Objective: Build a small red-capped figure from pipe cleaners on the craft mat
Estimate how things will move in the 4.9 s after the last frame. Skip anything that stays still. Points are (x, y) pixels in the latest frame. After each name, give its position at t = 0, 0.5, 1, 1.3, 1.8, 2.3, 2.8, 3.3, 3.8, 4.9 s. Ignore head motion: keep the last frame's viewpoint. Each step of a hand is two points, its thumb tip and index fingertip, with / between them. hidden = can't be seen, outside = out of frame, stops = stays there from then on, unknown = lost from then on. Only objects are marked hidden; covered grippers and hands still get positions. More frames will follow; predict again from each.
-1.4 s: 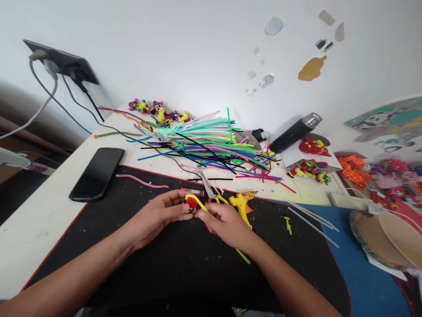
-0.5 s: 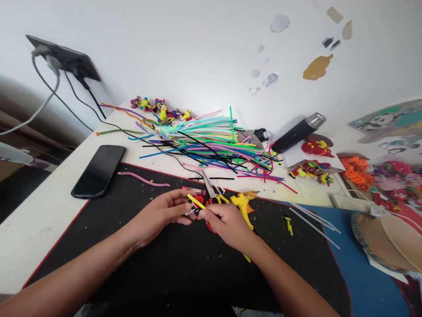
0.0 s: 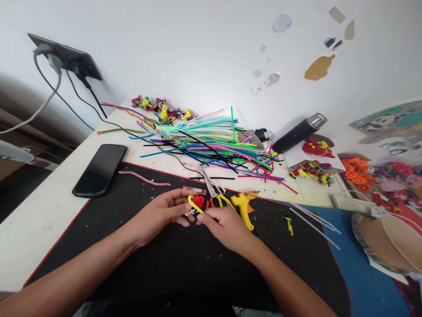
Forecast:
long yellow pipe cleaner: (198, 210) (200, 208) (201, 207) (202, 207) (201, 213) (236, 249) stops
left hand: (196, 207)/(200, 195) (191, 202)/(197, 194) (191, 203)/(196, 194) (191, 203)/(196, 194) (191, 207)/(198, 198) (191, 207)/(198, 199) (190, 204)/(197, 196) (195, 204)/(198, 199) (195, 209)/(200, 206) (194, 205)/(199, 200)
right hand: (198, 217)/(197, 226) (200, 215)/(199, 226) (202, 211)/(201, 225) (201, 212)/(199, 224) (199, 217)/(197, 213) (194, 213)/(193, 207) (196, 212)/(193, 205) (196, 213)/(193, 206) (193, 216)/(192, 203) (195, 212)/(195, 208)

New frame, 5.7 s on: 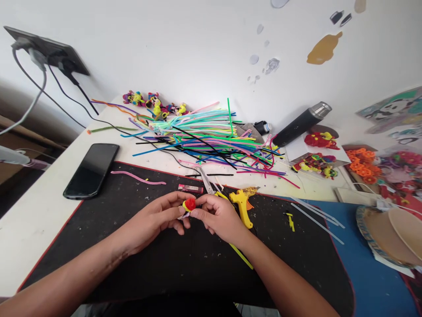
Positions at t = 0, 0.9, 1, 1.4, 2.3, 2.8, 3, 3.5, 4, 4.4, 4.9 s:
small red-capped figure: (189, 206) (191, 204) (191, 203) (190, 204) (185, 199) (187, 198) (186, 200) (184, 199) (181, 201) (179, 200) (180, 198)
left hand: (190, 208)/(195, 202) (193, 204)/(197, 200) (193, 203)/(197, 200) (194, 212)/(200, 198) (191, 207)/(197, 190) (189, 205)/(196, 192) (187, 201)/(195, 193) (186, 199)/(190, 194) (181, 201)/(191, 190) (179, 201)/(187, 189) (179, 198)/(183, 196)
right hand: (191, 211)/(191, 209) (193, 208)/(195, 209) (193, 207)/(195, 208) (194, 206)/(198, 209) (193, 206)/(198, 213) (193, 204)/(200, 211) (193, 204)/(200, 212) (193, 206)/(198, 213) stops

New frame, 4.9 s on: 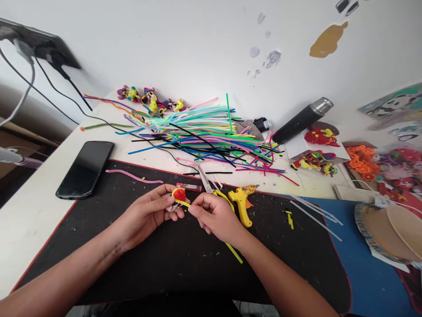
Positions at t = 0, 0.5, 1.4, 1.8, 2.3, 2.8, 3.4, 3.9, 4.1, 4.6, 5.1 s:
small red-capped figure: (177, 197) (179, 198) (180, 200) (180, 207) (176, 209) (170, 209) (171, 213) (173, 209) (173, 205) stops
long yellow pipe cleaner: (231, 248) (230, 248) (233, 251) (234, 249) (182, 215) (180, 213) (181, 216) (182, 211) (183, 207) stops
left hand: (177, 197)/(180, 195) (178, 197)/(183, 192) (180, 200)/(185, 193) (180, 204)/(186, 200) (177, 205)/(183, 207) (171, 203)/(177, 206) (172, 208)/(178, 212) (175, 205)/(179, 204) (175, 204)/(179, 202) (171, 201)/(177, 199) (170, 202)/(175, 203)
right hand: (188, 206)/(193, 213) (188, 206)/(192, 211) (185, 208)/(186, 202) (185, 209)/(187, 208) (182, 213)/(184, 214) (182, 218)/(184, 217) (180, 214)/(183, 214) (183, 210)/(185, 212) (184, 209)/(184, 211) (187, 206)/(185, 204) (183, 209)/(181, 209)

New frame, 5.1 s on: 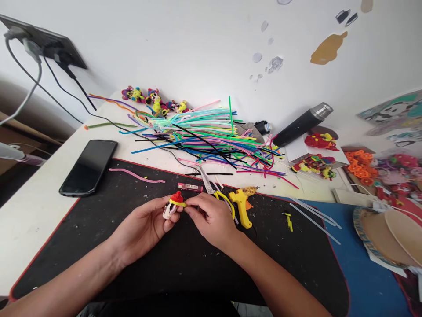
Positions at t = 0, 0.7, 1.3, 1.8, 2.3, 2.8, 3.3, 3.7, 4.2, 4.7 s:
small red-capped figure: (174, 203) (177, 207) (180, 208) (182, 211) (185, 212) (182, 207) (180, 203) (180, 202) (182, 205) (185, 207)
long yellow pipe cleaner: (183, 204) (183, 207) (186, 210) (223, 258) (224, 247) (216, 242) (221, 251) (224, 259) (186, 206) (221, 257)
left hand: (171, 202)/(177, 203) (177, 204)/(182, 206) (181, 204)/(184, 202) (181, 208)/(185, 204) (185, 210)/(189, 207) (180, 202)/(184, 199) (179, 200)/(184, 196) (180, 198)/(182, 196) (182, 200)/(183, 198) (184, 202)/(186, 199)
right hand: (185, 208)/(182, 208) (190, 209)/(185, 215) (189, 214)/(188, 222) (187, 212)/(188, 221) (191, 214)/(191, 220) (188, 208)/(189, 215) (188, 207)/(190, 209) (185, 210)/(183, 212) (189, 209)/(189, 218) (190, 206)/(191, 218)

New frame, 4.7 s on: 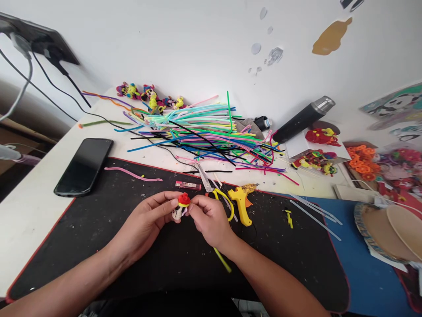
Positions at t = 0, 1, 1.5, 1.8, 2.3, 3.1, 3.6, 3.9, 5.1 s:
small red-capped figure: (182, 205) (181, 198) (189, 185) (194, 185) (199, 186) stops
long yellow pipe cleaner: (220, 256) (225, 244) (222, 228) (222, 221) stops
left hand: (181, 201)/(184, 197) (182, 193)/(185, 187) (185, 186)/(192, 175) (190, 185)/(199, 175) (195, 186)/(204, 178) (199, 187)/(204, 181) (200, 191)/(206, 180) (200, 190)/(205, 181) (199, 194)/(206, 179)
right hand: (187, 205)/(189, 216) (188, 196)/(191, 203) (197, 179)/(197, 185) (205, 177)/(204, 182) (212, 178)/(211, 183) (212, 179)/(211, 184) (211, 178)/(210, 183) (211, 178)/(211, 184) (210, 179)/(206, 183)

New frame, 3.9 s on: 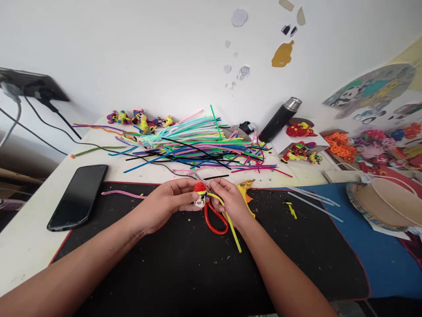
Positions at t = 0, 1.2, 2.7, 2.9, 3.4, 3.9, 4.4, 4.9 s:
small red-capped figure: (200, 195) (201, 192) (200, 184) stops
long yellow pipe cleaner: (228, 217) (228, 221) (230, 229) (230, 228) (226, 224) stops
left hand: (202, 194)/(205, 186) (202, 198)/(205, 183) (193, 186)/(199, 171) (191, 187)/(199, 171) (193, 190)/(203, 173) stops
right hand: (210, 182)/(211, 189) (209, 183)/(207, 189) (205, 190)/(204, 199) stops

